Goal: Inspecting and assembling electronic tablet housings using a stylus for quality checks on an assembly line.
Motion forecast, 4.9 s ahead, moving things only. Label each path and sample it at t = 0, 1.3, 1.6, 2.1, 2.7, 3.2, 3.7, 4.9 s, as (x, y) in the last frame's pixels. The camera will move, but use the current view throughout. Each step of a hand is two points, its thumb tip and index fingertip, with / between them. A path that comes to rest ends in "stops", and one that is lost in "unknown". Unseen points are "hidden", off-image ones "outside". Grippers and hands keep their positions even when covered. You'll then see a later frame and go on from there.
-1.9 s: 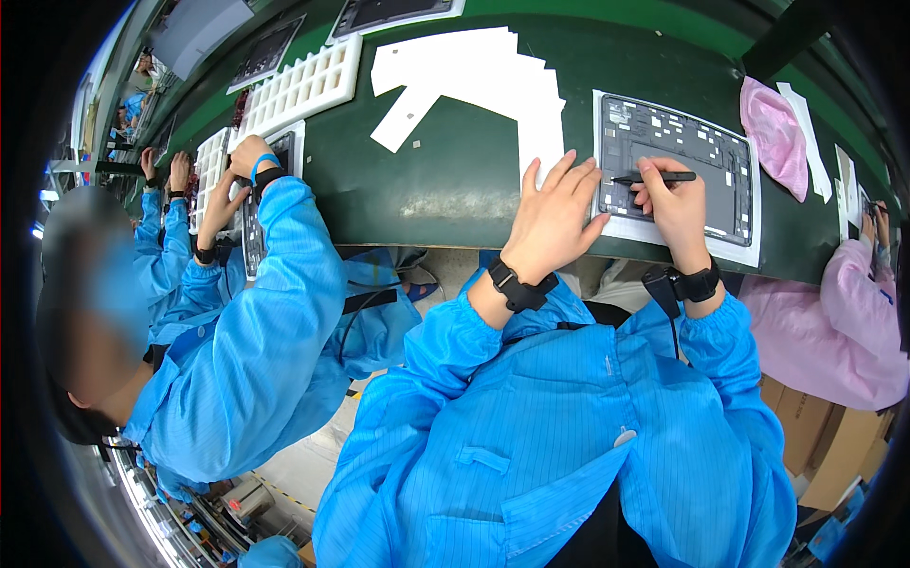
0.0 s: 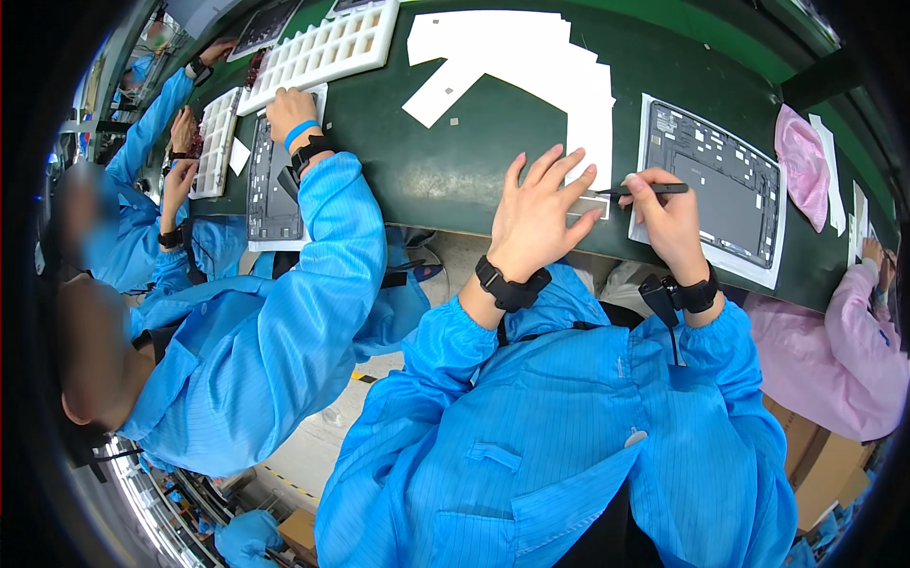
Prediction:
black tweezers: (644, 189) (787, 251) (786, 247) (787, 244) (803, 261) (655, 196) (637, 188) (791, 202)
right hand: (628, 179)/(626, 191) (787, 237)/(778, 235) (785, 233)/(777, 232) (787, 231)/(780, 234) (817, 252)/(804, 253) (644, 182)/(639, 194) (625, 178)/(624, 192) (792, 191)/(785, 194)

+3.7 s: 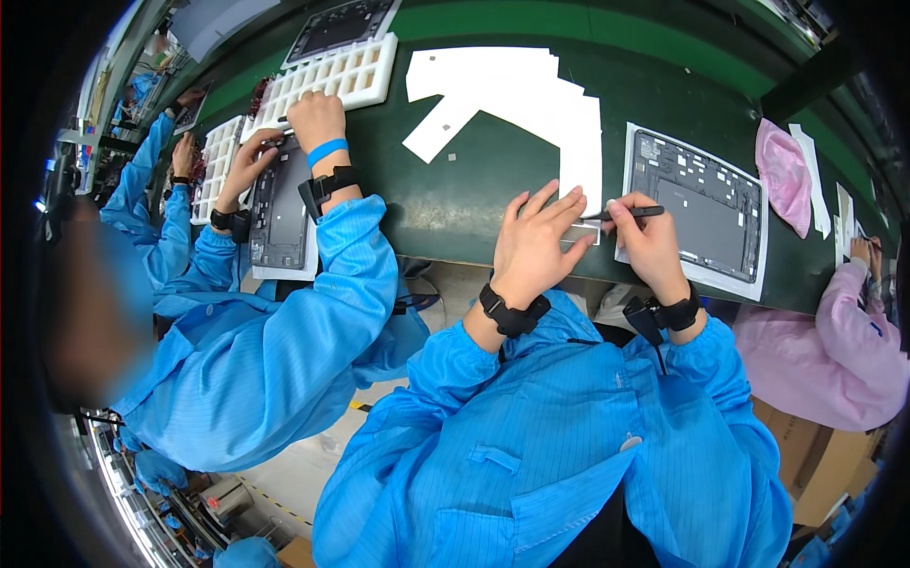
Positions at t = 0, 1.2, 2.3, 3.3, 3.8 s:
black tweezers: (623, 213) (773, 212) (790, 240) (750, 261) (743, 243)
left hand: (588, 238)/(584, 202) (735, 256)/(741, 218) (738, 240)/(745, 212) (628, 186)/(617, 188) (645, 161)/(642, 163)
right hand: (611, 204)/(611, 217) (773, 202)/(767, 205) (794, 227)/(783, 230) (748, 258)/(753, 264) (743, 250)/(747, 252)

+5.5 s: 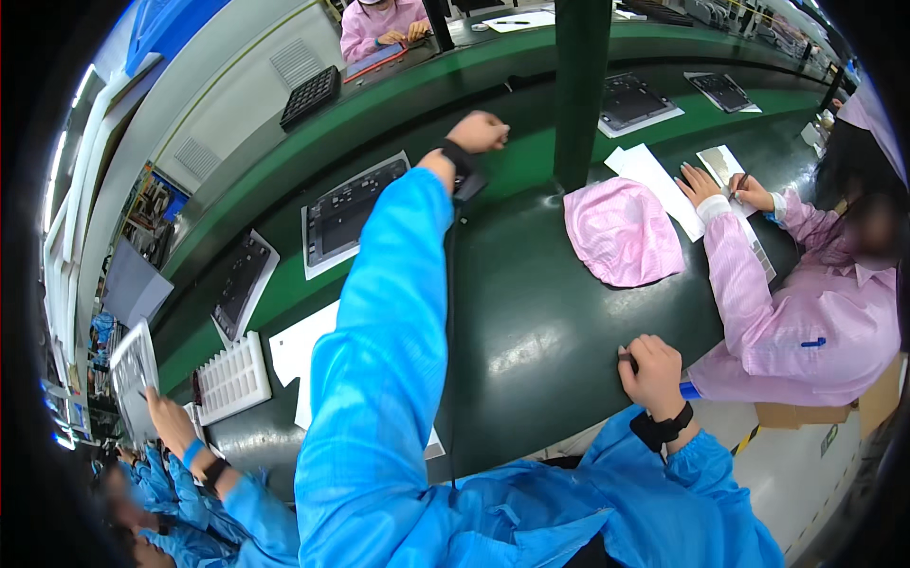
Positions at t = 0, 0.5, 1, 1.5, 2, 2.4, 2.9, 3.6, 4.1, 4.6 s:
black tweezers: (626, 356) (631, 366) (628, 366) (630, 359) (628, 350) (638, 292) (658, 324) (645, 360) (468, 431) (467, 428)
dark tablet housing on white sheet: (633, 102) (633, 102) (623, 104) (497, 151) (477, 147) (404, 190) (532, 375) stops
left hand: (508, 128)/(504, 138) (585, 137)/(593, 126) (529, 148)/(529, 143) (436, 162)/(425, 163) (419, 140)/(414, 141) (314, 216)/(315, 222) (457, 380)/(455, 383) (451, 437)/(429, 411) (459, 446)/(433, 414) (462, 448)/(436, 415)
right hand: (626, 350)/(637, 357) (631, 358)/(641, 366) (629, 359)/(639, 365) (631, 353)/(642, 359) (634, 347)/(641, 350) (615, 289)/(602, 297) (640, 320)/(630, 329) (650, 328)/(625, 342) (448, 431)/(458, 434) (451, 434)/(462, 435)

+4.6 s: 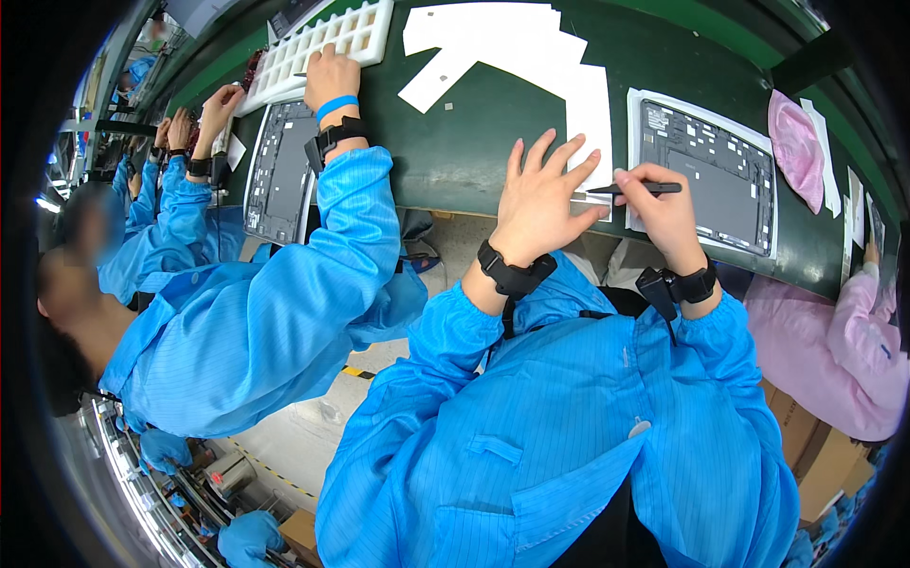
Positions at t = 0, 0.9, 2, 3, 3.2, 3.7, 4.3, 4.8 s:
black tweezers: (634, 187) (631, 194) (686, 191) (690, 196) (686, 197) (684, 194) (718, 192) (702, 191)
left hand: (600, 211)/(598, 157) (598, 211)/(598, 157) (630, 176)/(617, 178) (628, 178)/(621, 178) (630, 178)/(621, 179) (636, 180)/(622, 183) (639, 183)/(625, 180) (595, 184)/(591, 152)
right hand: (616, 182)/(617, 193) (613, 184)/(618, 179) (676, 176)/(673, 178) (681, 179)/(677, 182) (676, 181)/(672, 182) (675, 180)/(672, 183) (716, 175)/(708, 179) (699, 172)/(693, 181)

